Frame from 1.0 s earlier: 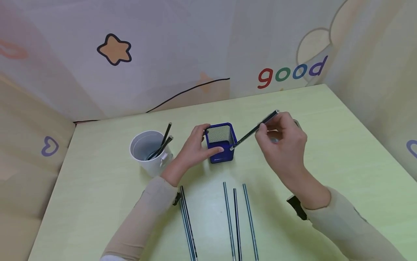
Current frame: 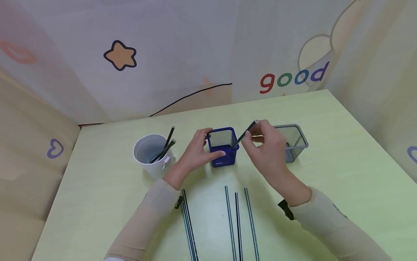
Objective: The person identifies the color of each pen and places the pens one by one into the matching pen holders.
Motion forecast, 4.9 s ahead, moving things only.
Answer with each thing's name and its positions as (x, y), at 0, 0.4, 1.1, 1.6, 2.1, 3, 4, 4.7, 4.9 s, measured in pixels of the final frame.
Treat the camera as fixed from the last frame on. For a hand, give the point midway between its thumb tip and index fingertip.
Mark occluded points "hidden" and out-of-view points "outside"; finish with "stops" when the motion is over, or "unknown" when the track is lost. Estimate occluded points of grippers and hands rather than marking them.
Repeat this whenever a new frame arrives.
black pencil: (243, 136) (240, 140) (234, 142) (225, 147) (215, 150) stops
right hand: (248, 132) (241, 139) (234, 145) (235, 146) (235, 147) (235, 170) (238, 202) (240, 208) (241, 209)

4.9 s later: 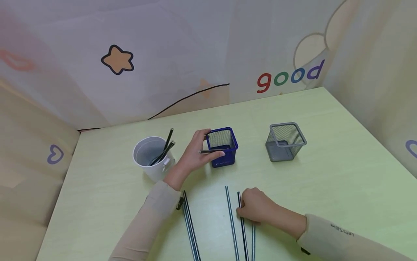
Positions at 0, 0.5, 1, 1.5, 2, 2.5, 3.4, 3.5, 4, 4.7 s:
black pencil: (243, 227) (247, 226) (249, 226) (249, 224) (250, 220) (251, 213) (250, 193) (251, 190) (253, 174) (251, 159)
right hand: (241, 208) (243, 209) (243, 209) (241, 204) (243, 199) (245, 194) (253, 180) (253, 178) (257, 169) (255, 156)

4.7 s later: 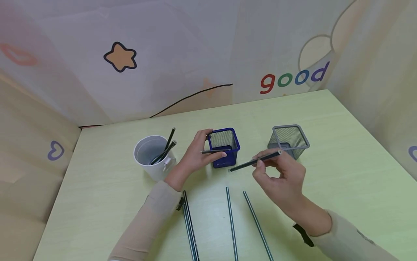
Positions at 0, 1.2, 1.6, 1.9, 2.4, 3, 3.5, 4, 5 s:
black pencil: (255, 162) (246, 146) (243, 147) (241, 147) (238, 146) (236, 146) (237, 147) (237, 147) (234, 148)
right hand: (257, 158) (248, 144) (246, 146) (244, 146) (241, 147) (240, 147) (239, 147) (238, 144) (232, 144)

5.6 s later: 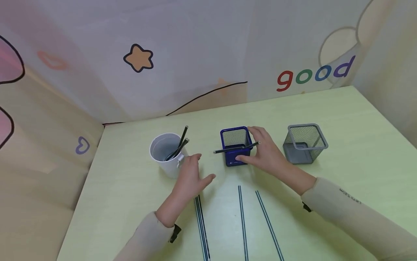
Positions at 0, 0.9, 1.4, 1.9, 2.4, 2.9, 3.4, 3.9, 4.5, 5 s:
black pencil: (204, 227) (204, 227) (204, 225) (198, 224) (196, 224) (194, 225) (195, 225) (196, 224) (197, 222) (203, 212)
left hand: (210, 162) (205, 194) (203, 195) (201, 195) (201, 195) (202, 196) (203, 197) (204, 198) (207, 194) (209, 187)

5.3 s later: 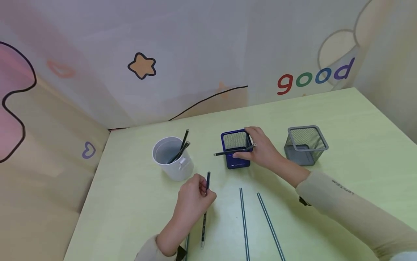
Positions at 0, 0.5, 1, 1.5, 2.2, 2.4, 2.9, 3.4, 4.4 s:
black pencil: (205, 210) (207, 197) (208, 182) (205, 172) (215, 164) (218, 163) (225, 158) (228, 154) (234, 151)
left hand: (211, 187) (208, 179) (205, 172) (202, 171) (212, 165) (215, 164) (223, 160) (225, 156) (231, 153)

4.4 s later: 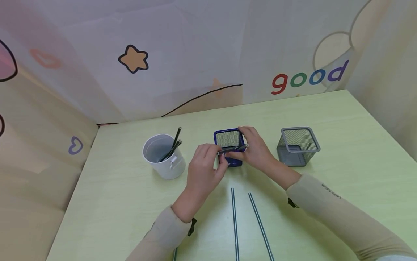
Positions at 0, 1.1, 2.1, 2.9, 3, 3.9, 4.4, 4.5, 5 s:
left hand: (223, 152) (225, 148) (221, 146) (205, 151) (205, 152) (195, 167) (194, 175) (194, 177) (192, 186)
right hand: (234, 141) (234, 141) (233, 141) (237, 140) (240, 140) (268, 135) (292, 135) (295, 136) (299, 139)

